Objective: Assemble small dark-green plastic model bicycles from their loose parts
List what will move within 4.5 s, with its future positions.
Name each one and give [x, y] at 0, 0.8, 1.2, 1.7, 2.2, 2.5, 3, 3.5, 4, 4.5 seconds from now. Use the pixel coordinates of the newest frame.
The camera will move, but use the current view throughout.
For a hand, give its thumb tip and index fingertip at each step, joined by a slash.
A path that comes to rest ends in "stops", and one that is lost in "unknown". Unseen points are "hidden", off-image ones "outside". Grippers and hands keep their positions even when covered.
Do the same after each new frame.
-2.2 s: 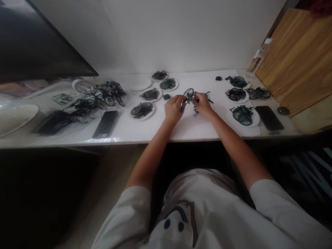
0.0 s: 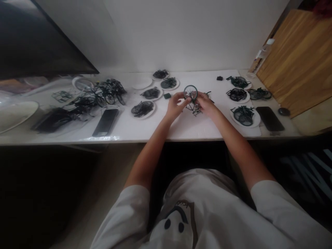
left hand: [190, 99]/[187, 95] [191, 101]/[187, 95] [191, 102]/[187, 95] [191, 103]/[186, 94] [191, 104]/[187, 94] [193, 106]/[188, 96] stops
right hand: [189, 92]/[193, 97] [188, 97]/[192, 99] [189, 96]/[196, 100] [190, 96]/[195, 100] [188, 97]/[196, 102] [187, 97]/[194, 102] [189, 97]/[194, 101] [189, 96]/[195, 102] [189, 101]/[194, 103] [190, 99]/[194, 102]

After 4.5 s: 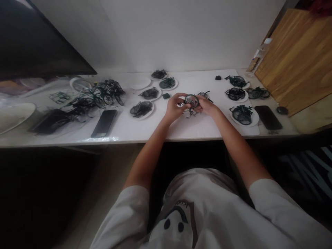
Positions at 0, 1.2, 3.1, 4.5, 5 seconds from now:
partly assembled dark-green model bicycle: [190, 104] [191, 104] [191, 105] [191, 104] [179, 96]
left hand: [193, 106]/[187, 97] [193, 107]/[187, 96] [193, 107]/[188, 98] [192, 104]/[188, 101] [182, 94]/[179, 92]
right hand: [189, 99]/[193, 101] [189, 95]/[195, 102] [190, 93]/[195, 102] [190, 94]/[197, 101] [205, 88]/[206, 90]

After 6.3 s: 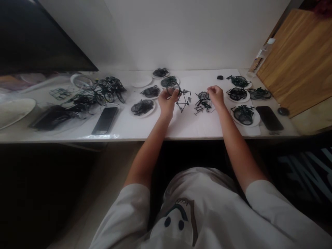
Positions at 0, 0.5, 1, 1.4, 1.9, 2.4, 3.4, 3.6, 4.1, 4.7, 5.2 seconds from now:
left hand: [178, 88]/[173, 92] [172, 86]/[167, 94] [173, 86]/[168, 94] [173, 86]/[168, 94] [174, 87]/[169, 94] [176, 87]/[171, 92] [175, 89]/[173, 88] [175, 88]/[173, 88] [177, 90]/[175, 90] [182, 91]/[180, 91] [183, 92]/[181, 93]
right hand: [208, 90]/[208, 90] [194, 104]/[191, 99] [191, 106]/[188, 102] [191, 103]/[189, 102] [194, 102]/[190, 103] [196, 99]/[193, 100] [194, 105]/[194, 106] [193, 105]/[193, 106] [188, 100]/[191, 99] [187, 99]/[187, 97] [188, 99]/[189, 96]

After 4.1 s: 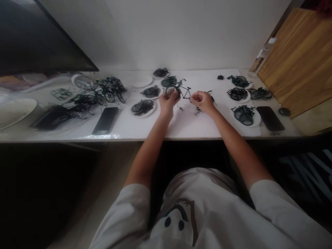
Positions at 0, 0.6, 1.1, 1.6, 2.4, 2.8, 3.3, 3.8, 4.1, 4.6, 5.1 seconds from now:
partly assembled dark-green model bicycle: [179, 91] [181, 92] [182, 94] [182, 94] stops
left hand: [178, 90]/[175, 90] [183, 91]/[181, 91] [184, 92]/[182, 93] [184, 93]/[182, 93] [184, 92]/[183, 96] stops

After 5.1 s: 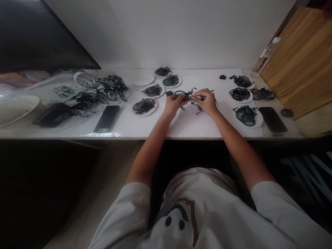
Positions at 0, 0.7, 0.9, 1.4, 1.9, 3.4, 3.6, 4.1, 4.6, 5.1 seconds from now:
partly assembled dark-green model bicycle: [185, 95] [185, 95] [185, 95] [184, 94] [183, 94] [183, 92] [185, 92] [189, 91] stops
right hand: [190, 97]/[192, 98] [191, 95]/[191, 98] [191, 96]/[190, 99] [193, 96]/[189, 99] [192, 97]/[189, 99] [185, 103]/[185, 104] [183, 104]/[185, 104] [186, 101]/[187, 101] [189, 97]/[189, 98] [190, 97]/[190, 98]

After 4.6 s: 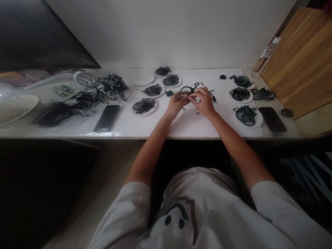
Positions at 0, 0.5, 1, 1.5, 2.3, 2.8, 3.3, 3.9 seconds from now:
partly assembled dark-green model bicycle: [191, 91] [191, 92] [193, 92] [194, 92] [194, 92] [188, 85] [186, 67] [184, 75]
small black-handled screwdriver: [197, 100] [198, 99] [198, 100] [200, 99] [200, 99] [203, 92] [209, 89] [209, 90]
left hand: [190, 94]/[187, 93] [190, 94]/[188, 94] [192, 98]/[189, 94] [190, 100]/[190, 92] [193, 99]/[189, 95] [186, 91]/[181, 89] [187, 69]/[182, 67] [188, 78]/[181, 76]
right hand: [189, 97]/[189, 98] [190, 97]/[190, 98] [190, 97]/[190, 99] [191, 96]/[193, 99] [190, 96]/[192, 99] [195, 89]/[198, 91] [204, 84]/[205, 91] [200, 87]/[202, 91]

